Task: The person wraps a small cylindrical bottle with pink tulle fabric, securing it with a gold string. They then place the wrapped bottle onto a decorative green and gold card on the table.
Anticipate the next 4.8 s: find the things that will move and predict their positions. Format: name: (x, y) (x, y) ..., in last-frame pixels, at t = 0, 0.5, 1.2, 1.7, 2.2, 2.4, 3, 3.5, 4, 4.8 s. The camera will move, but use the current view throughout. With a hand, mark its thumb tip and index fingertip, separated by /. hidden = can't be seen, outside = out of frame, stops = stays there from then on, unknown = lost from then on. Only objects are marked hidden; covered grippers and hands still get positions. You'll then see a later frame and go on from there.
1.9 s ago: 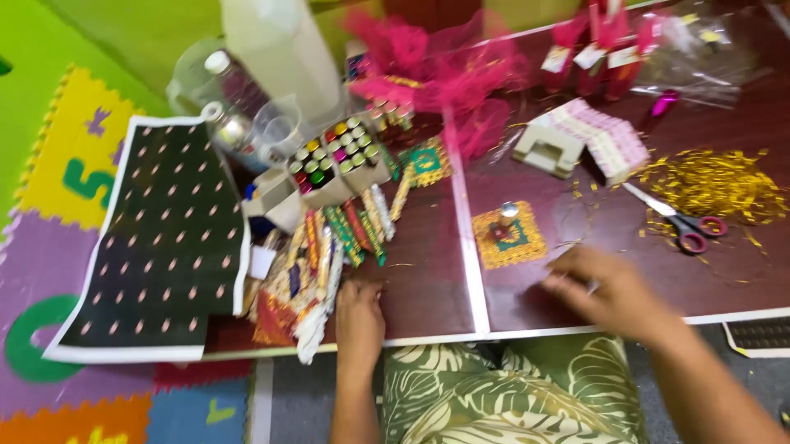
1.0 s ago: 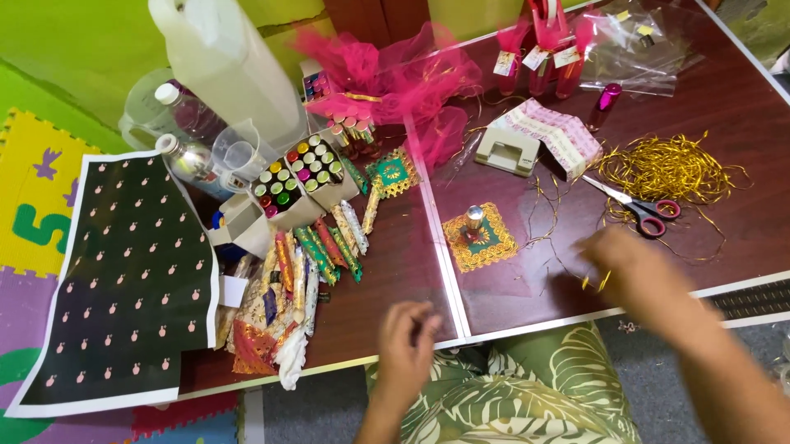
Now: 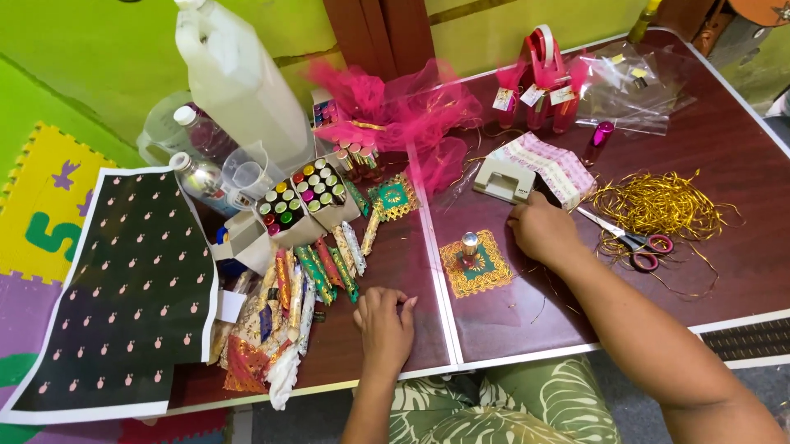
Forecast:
small piece of pink tulle: (475, 274) (468, 270) (488, 261) (471, 246) (469, 238) (467, 243) (450, 234) (448, 232) (445, 230) (459, 244)
left hand: (411, 300)/(404, 303) (418, 289)/(412, 290) (474, 221)/(467, 208) (465, 220)/(457, 209) (473, 222)/(467, 212) (477, 226)/(472, 217) (430, 214)/(418, 206) (441, 211)/(432, 205) (452, 216)/(436, 189) (489, 282)/(485, 203)
right hand: (510, 219)/(513, 221) (502, 219)/(501, 214) (477, 222)/(473, 218) (483, 230)/(472, 220) (467, 243)/(472, 222) (469, 243)/(471, 225) (468, 236)/(474, 232) (471, 236)/(474, 233) (469, 236)/(468, 212) (470, 233)/(469, 232)

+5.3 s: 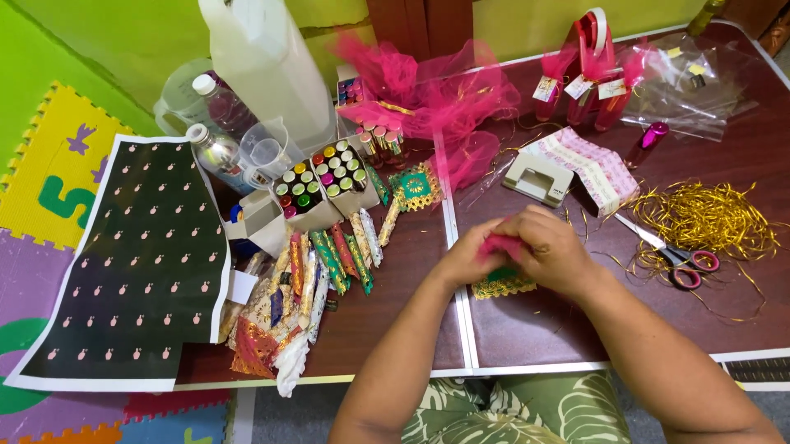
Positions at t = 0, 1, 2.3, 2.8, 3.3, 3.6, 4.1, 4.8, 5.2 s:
small silver-capped bottle: (496, 250) (441, 216) (475, 230) (477, 232) (475, 230) (473, 230) (476, 228) (482, 234) (486, 236)
small piece of pink tulle: (501, 247) (454, 215) (481, 232) (484, 234) (489, 232) (495, 231) (498, 229) (498, 236) (496, 237)
left hand: (510, 256)/(523, 227) (466, 210)/(465, 200) (503, 247)/(503, 223) (504, 249)/(504, 216) (507, 243)/(504, 212) (510, 243)/(506, 213) (515, 242)/(506, 211) (512, 250)/(504, 209) (512, 257)/(506, 226)
right hand: (494, 240)/(492, 237) (523, 229)/(518, 215) (504, 229)/(501, 239) (515, 229)/(510, 232) (521, 220)/(516, 221) (523, 209)/(516, 210) (531, 201)/(526, 204) (514, 222)/(517, 214) (520, 222)/(521, 214)

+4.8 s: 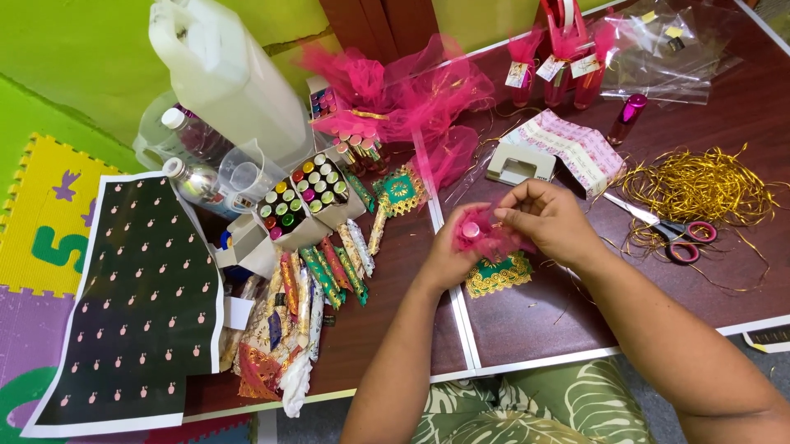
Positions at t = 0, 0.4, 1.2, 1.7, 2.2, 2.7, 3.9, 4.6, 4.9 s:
small silver-capped bottle: (470, 233) (475, 235) (477, 235) (480, 237) (476, 234) (479, 242) (478, 241) (479, 244) (498, 229)
small piece of pink tulle: (485, 234) (484, 236) (485, 239) (483, 241) (486, 239) (487, 243) (477, 235) (476, 237) (500, 220)
left hand: (502, 247)/(489, 206) (503, 253)/(494, 222) (504, 246)/(484, 191) (502, 254)/(487, 194) (503, 249)/(485, 195) (511, 250)/(498, 209) (484, 225)/(482, 233) (490, 224)/(476, 228) (456, 232)/(451, 204)
right hand: (499, 218)/(502, 210) (504, 219)/(505, 210) (489, 223)/(489, 218) (487, 227)/(487, 222) (502, 223)/(501, 217) (497, 227)/(492, 212) (476, 252)/(462, 238) (467, 253)/(475, 257) (481, 235)/(483, 253)

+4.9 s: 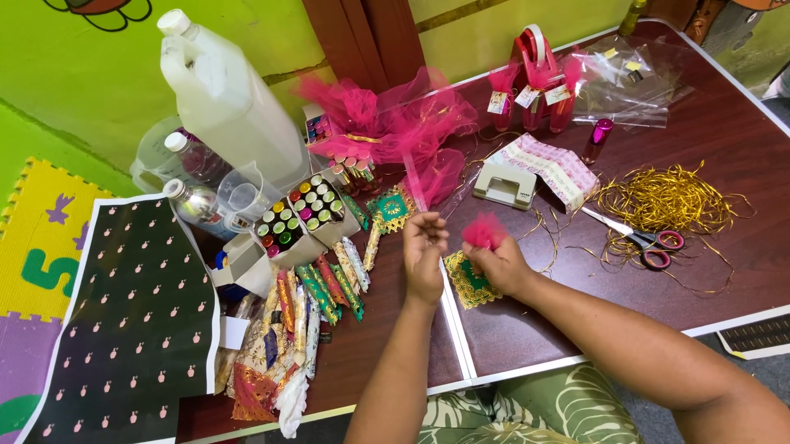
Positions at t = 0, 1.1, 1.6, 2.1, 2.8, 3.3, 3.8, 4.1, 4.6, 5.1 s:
small silver-capped bottle: (483, 242) (479, 248) (481, 248) (477, 252) (475, 263) (471, 265) (471, 273) (461, 268) (466, 272) (470, 275)
small piece of pink tulle: (484, 233) (482, 238) (486, 244) (486, 246) (478, 262) (475, 259) (474, 267) (464, 265) (470, 268) (476, 273)
left hand: (443, 244)/(438, 218) (493, 271)/(480, 236) (485, 250)/(481, 239) (481, 247)/(483, 258) (490, 260)/(486, 265) (493, 260)/(485, 267) (498, 273)/(485, 274) (484, 257)/(478, 269) (489, 264)/(481, 271) (495, 265)/(492, 261)
right hand: (466, 247)/(470, 264) (472, 241)/(485, 241) (471, 239)/(484, 243) (473, 243)/(473, 244) (480, 251)/(480, 252) (479, 261)/(480, 259) (466, 279)/(469, 253) (489, 222)/(483, 202) (476, 314)/(457, 243) (458, 256)/(454, 253)

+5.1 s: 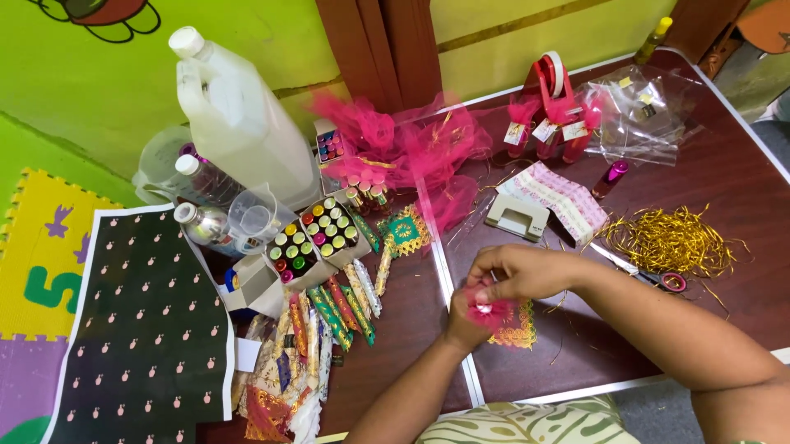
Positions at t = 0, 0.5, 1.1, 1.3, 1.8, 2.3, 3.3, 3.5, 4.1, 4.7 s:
small piece of pink tulle: (490, 311) (488, 307) (490, 308) (484, 305) (484, 309) (484, 299) (472, 306) (476, 300) (457, 287) (463, 286)
left hand: (508, 300)/(504, 295) (503, 298)/(498, 303) (512, 306)/(501, 306) (508, 306)/(497, 307) (500, 309)/(493, 311) (506, 304)/(495, 299) (499, 292)/(492, 306) (495, 295)/(488, 308) (468, 266)/(499, 276) (486, 267)/(494, 288)
right hand: (476, 299)/(471, 292) (479, 289)/(487, 295) (499, 346)/(482, 278) (479, 335)/(475, 281) (492, 314)/(481, 302) (487, 303)/(482, 300) (487, 299)/(486, 300) (505, 280)/(497, 275) (483, 322)/(469, 316) (481, 319)/(476, 311)

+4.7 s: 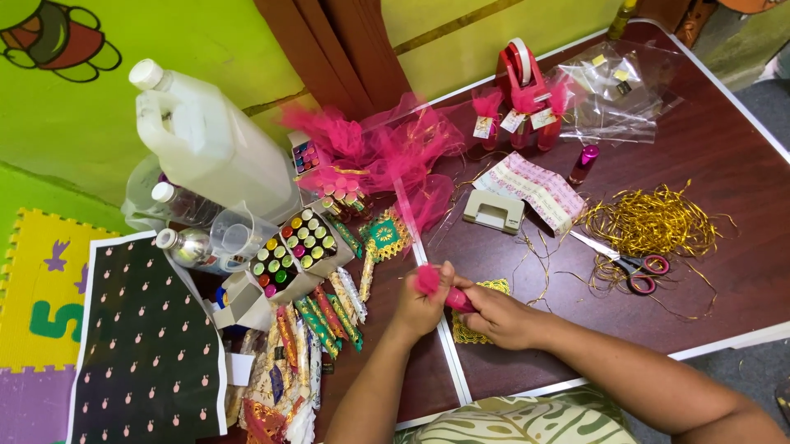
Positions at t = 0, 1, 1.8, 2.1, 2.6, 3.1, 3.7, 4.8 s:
small piece of pink tulle: (438, 286) (421, 290) stops
short gold string scrap: hidden hidden (513, 346) (513, 345) (591, 332) (691, 315) (713, 371) hidden
left hand: (457, 266)/(469, 286) (428, 270)/(440, 288) (427, 269)/(440, 288) (433, 269)/(446, 289) (430, 274)/(440, 289) (432, 275)/(440, 292) stops
right hand: (460, 318)/(455, 310) (547, 259)/(531, 240) (527, 324)/(523, 321) (524, 340)/(524, 340) (624, 330)/(598, 307) (695, 350)/(695, 349) (736, 391)/(713, 375) (642, 277)/(645, 260)

